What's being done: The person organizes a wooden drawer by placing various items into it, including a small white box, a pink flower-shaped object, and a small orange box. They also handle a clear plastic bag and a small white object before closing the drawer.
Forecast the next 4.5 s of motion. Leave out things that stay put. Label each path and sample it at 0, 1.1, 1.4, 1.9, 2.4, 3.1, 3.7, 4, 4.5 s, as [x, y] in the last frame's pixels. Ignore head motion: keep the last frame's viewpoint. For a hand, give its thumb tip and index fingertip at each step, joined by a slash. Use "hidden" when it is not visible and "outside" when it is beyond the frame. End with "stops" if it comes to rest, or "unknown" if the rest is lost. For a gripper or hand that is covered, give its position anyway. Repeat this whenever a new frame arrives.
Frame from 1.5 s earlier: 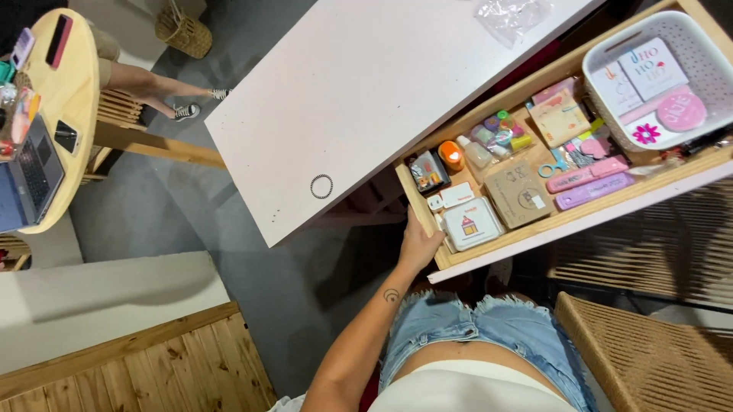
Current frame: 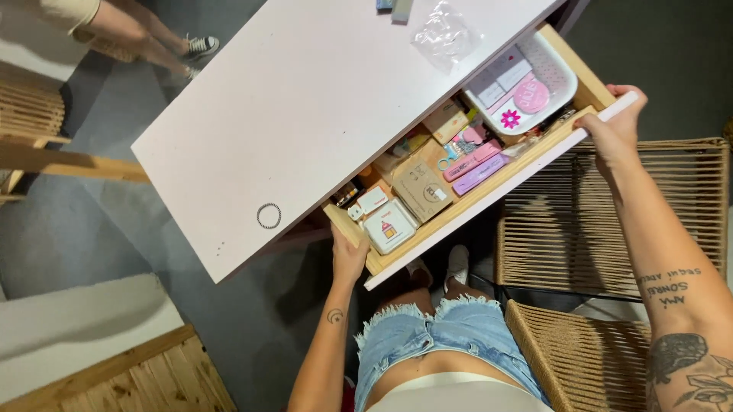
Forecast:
wooden drawer with pale pink front: [470, 160] [463, 153] [466, 146] [478, 145] [453, 138] [453, 115] hidden hidden hidden
black spiral hair tie: [268, 215] [275, 208] [284, 204] [371, 184] hidden hidden hidden hidden hidden
left hand: [363, 238]/[347, 216] [283, 223]/[277, 215] [284, 217]/[284, 214] [381, 220]/[359, 188] [361, 250]/[330, 195] [328, 208]/[307, 180] [321, 215]/[307, 184] [327, 218]/[316, 191] [297, 311]/[301, 299]
right hand: [580, 123]/[616, 90] [535, 163]/[528, 138] [537, 160]/[531, 141] [543, 157]/[539, 150] [504, 124]/[511, 123] [471, 82]/[459, 87] [424, 96]/[418, 106] [421, 145]/[417, 152] [378, 287]/[395, 283]

